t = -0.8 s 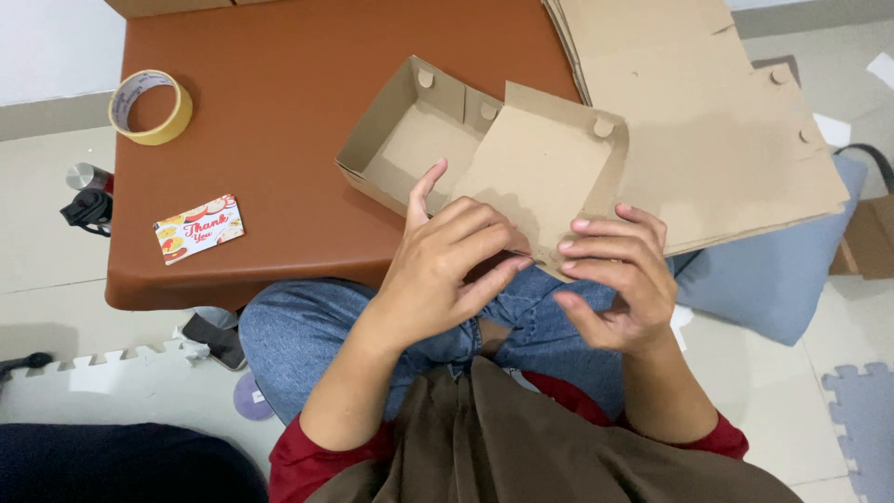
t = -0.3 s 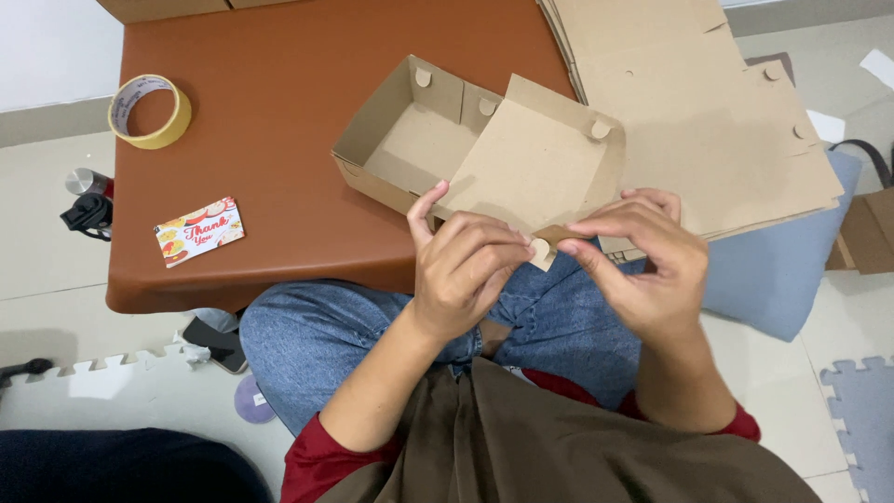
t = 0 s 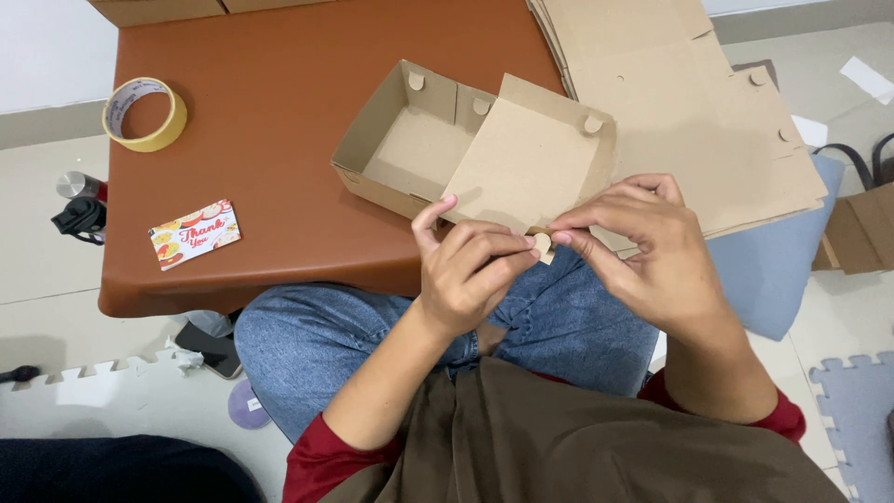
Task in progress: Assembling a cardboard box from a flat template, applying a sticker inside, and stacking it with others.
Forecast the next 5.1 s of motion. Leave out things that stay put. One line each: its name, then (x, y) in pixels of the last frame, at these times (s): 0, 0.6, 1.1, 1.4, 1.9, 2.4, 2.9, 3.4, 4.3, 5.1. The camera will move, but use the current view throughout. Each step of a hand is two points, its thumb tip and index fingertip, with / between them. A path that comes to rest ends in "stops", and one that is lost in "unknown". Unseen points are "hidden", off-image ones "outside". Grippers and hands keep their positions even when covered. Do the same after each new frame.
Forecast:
brown cardboard clamshell box: (472, 158) (472, 156) (461, 153) (465, 149) (465, 146) (453, 150) (448, 151) (438, 120) (418, 107) (418, 107)
Thank You sticker: (194, 233) (194, 233) (194, 233) (194, 233) (194, 233) (194, 233) (194, 233) (194, 233) (174, 229) (169, 225)
left hand: (535, 250)/(535, 259) (532, 244)/(526, 256) (526, 249)/(526, 237) (530, 237)/(532, 236) (526, 231)/(529, 227) (527, 223)/(525, 223) (478, 223)/(453, 193) (453, 242)/(447, 234) (190, 261)/(161, 219) (164, 235)/(165, 227)
right hand: (564, 230)/(556, 224) (549, 234)/(548, 234) (548, 256)/(545, 230) (542, 224)/(549, 236) (560, 231)/(547, 232) (550, 212)/(544, 212) (586, 156)/(561, 169) (441, 274)/(441, 213) (237, 244)/(219, 230) (215, 211)/(215, 206)

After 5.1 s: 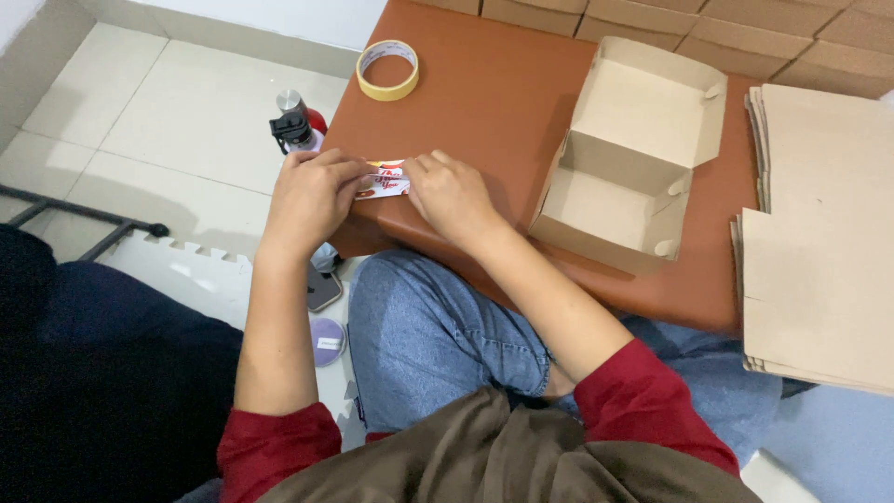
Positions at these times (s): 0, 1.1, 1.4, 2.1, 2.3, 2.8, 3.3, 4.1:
brown cardboard clamshell box: (630, 154) (630, 154) (630, 154) (638, 169) (643, 186) (633, 230) (645, 227) (696, 211)
Thank You sticker: (383, 179) (602, 224) (617, 219) (634, 228) (634, 228) hidden hidden hidden
left hand: (367, 184)/(369, 177) (565, 206)/(566, 207) (564, 215)/(564, 214) (570, 129)/(571, 132) (558, 163)/(569, 153) (551, 189)/(594, 154) (568, 263)/(599, 235) (627, 249)/(644, 229)
right hand: (413, 181)/(415, 176) (620, 231)/(619, 232) (629, 240)/(626, 239) (728, 177)/(736, 137) (733, 199)/(743, 160) (712, 235)/(708, 197) (706, 287)/(712, 244) (738, 276)/(746, 253)

